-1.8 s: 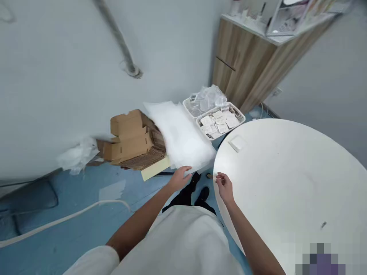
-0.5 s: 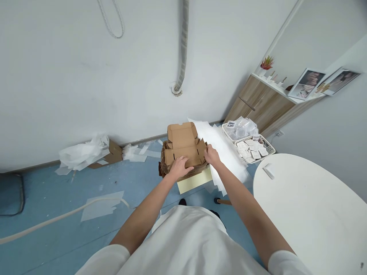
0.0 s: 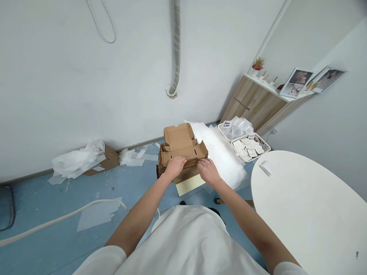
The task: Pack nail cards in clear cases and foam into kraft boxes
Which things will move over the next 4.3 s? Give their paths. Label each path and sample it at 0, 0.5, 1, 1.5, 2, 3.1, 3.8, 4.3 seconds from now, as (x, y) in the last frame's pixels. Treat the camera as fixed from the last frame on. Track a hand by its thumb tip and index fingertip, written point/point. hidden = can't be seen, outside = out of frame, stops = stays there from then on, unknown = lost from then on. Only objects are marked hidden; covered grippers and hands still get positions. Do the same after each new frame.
kraft cardboard mailer box: (182, 149) (185, 143) (198, 149) (238, 167) (313, 229) (304, 223) (299, 221) (298, 223)
left hand: (186, 161)/(186, 164) (184, 161)/(186, 161) (184, 164)/(178, 154) (218, 169)/(216, 157) (285, 204)/(286, 191) (282, 232)/(288, 230) (278, 222)/(282, 226) (278, 224)/(300, 215)
right hand: (199, 167)/(197, 167) (204, 151)/(210, 141) (221, 148)/(220, 146) unknown

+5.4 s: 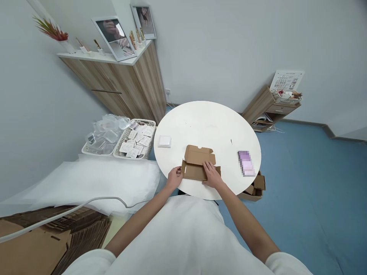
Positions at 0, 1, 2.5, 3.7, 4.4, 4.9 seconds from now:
kraft cardboard mailer box: (198, 164) (197, 165) (199, 166) (206, 164) (206, 164) (209, 162)
left hand: (181, 174)/(182, 167) (185, 169)/(183, 167) (193, 186)/(190, 162) (207, 186)/(199, 162) (209, 186)/(199, 162) (211, 182)/(201, 159)
right hand: (203, 183)/(203, 163) (200, 187)/(199, 164) (213, 176)/(218, 163) (220, 173)/(222, 171) (219, 168)/(220, 171) (219, 168)/(222, 167)

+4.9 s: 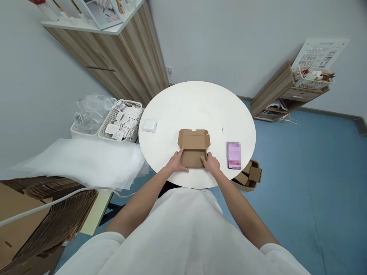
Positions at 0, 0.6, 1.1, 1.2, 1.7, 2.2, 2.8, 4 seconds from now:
white foam-wrapped case: (150, 125) (150, 125) (150, 125) (150, 125) (150, 125) (149, 125) (151, 125) (194, 154)
left hand: (189, 172)/(183, 147) (188, 170)/(181, 145) (186, 170)/(175, 146) (181, 166)/(171, 146) (145, 134)/(139, 132) (145, 127)/(145, 126) (148, 129)/(149, 128) (188, 161)/(190, 155)
right hand: (202, 158)/(207, 157) (201, 159)/(209, 151) (203, 159)/(212, 151) (204, 159)/(213, 151) (162, 142)/(166, 133) (155, 126)/(158, 126) (159, 128)/(162, 127) (201, 162)/(197, 159)

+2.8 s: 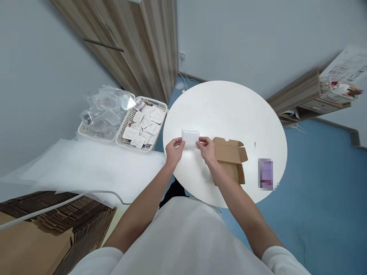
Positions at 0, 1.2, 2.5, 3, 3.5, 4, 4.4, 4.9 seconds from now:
kraft cardboard mailer box: (229, 162) (229, 162) (228, 168) (228, 169) (227, 170) (229, 169) (230, 172) (228, 175)
white foam-wrapped case: (190, 139) (228, 171) (228, 176) stops
left hand: (185, 142)/(182, 139) (223, 179)/(223, 171) (223, 190)/(210, 165) (216, 156)/(214, 157) (221, 166)/(213, 157) (221, 169)/(219, 160) (216, 174)/(222, 167) (220, 182)/(216, 165)
right hand: (198, 142)/(199, 140) (235, 180)/(230, 176) (236, 192)/(246, 170) (254, 164)/(243, 163) (246, 169)/(243, 166) (244, 170)/(243, 160) (245, 175)/(243, 163) (241, 187)/(244, 171)

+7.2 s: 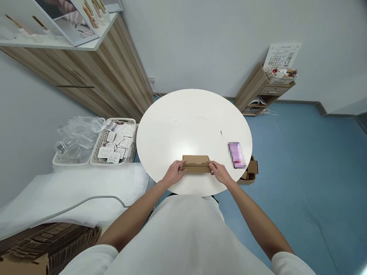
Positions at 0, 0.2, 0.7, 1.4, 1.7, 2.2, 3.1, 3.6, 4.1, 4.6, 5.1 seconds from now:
left hand: (186, 170)/(187, 162) (183, 168)/(184, 162) (185, 162)/(184, 159) (179, 165)/(183, 159) (180, 165)/(183, 157) (178, 162)/(182, 156) (179, 163)/(182, 156) (181, 162)/(183, 156) (180, 166)/(181, 158) (185, 176)/(183, 169) (185, 175)/(184, 167)
right hand: (210, 165)/(207, 163) (207, 170)/(206, 162) (211, 160)/(206, 163) (210, 160)/(205, 157) (210, 160)/(205, 156) (209, 160)/(205, 156) (209, 164)/(203, 158) (206, 163)/(203, 158) (207, 170)/(207, 161) (208, 178)/(210, 172) (208, 177)/(209, 171)

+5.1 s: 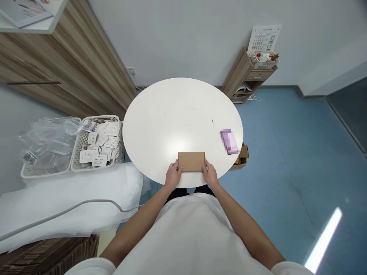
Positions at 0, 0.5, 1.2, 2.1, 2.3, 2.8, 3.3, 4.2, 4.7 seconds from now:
kraft cardboard mailer box: (192, 161) (201, 157) (267, 150) (237, 166) (237, 166) hidden hidden hidden hidden
white nail card: hidden hidden hidden hidden hidden hidden (90, 160) (98, 161) (87, 154)
left hand: (181, 167)/(179, 160) (196, 163)/(193, 155) (271, 152)/(266, 143) (173, 170)/(170, 164) (154, 180)/(150, 173) (127, 189)/(123, 186) (88, 172)/(85, 167) (93, 166)/(96, 160) (96, 159)/(83, 153)
right hand: (204, 166)/(205, 160) (217, 164)/(218, 156) (278, 162)/(284, 159) (200, 165)/(198, 158) (172, 172)/(169, 166) (149, 173)/(144, 169) (121, 163)/(117, 161) (105, 155)/(103, 156) (98, 146)/(101, 146)

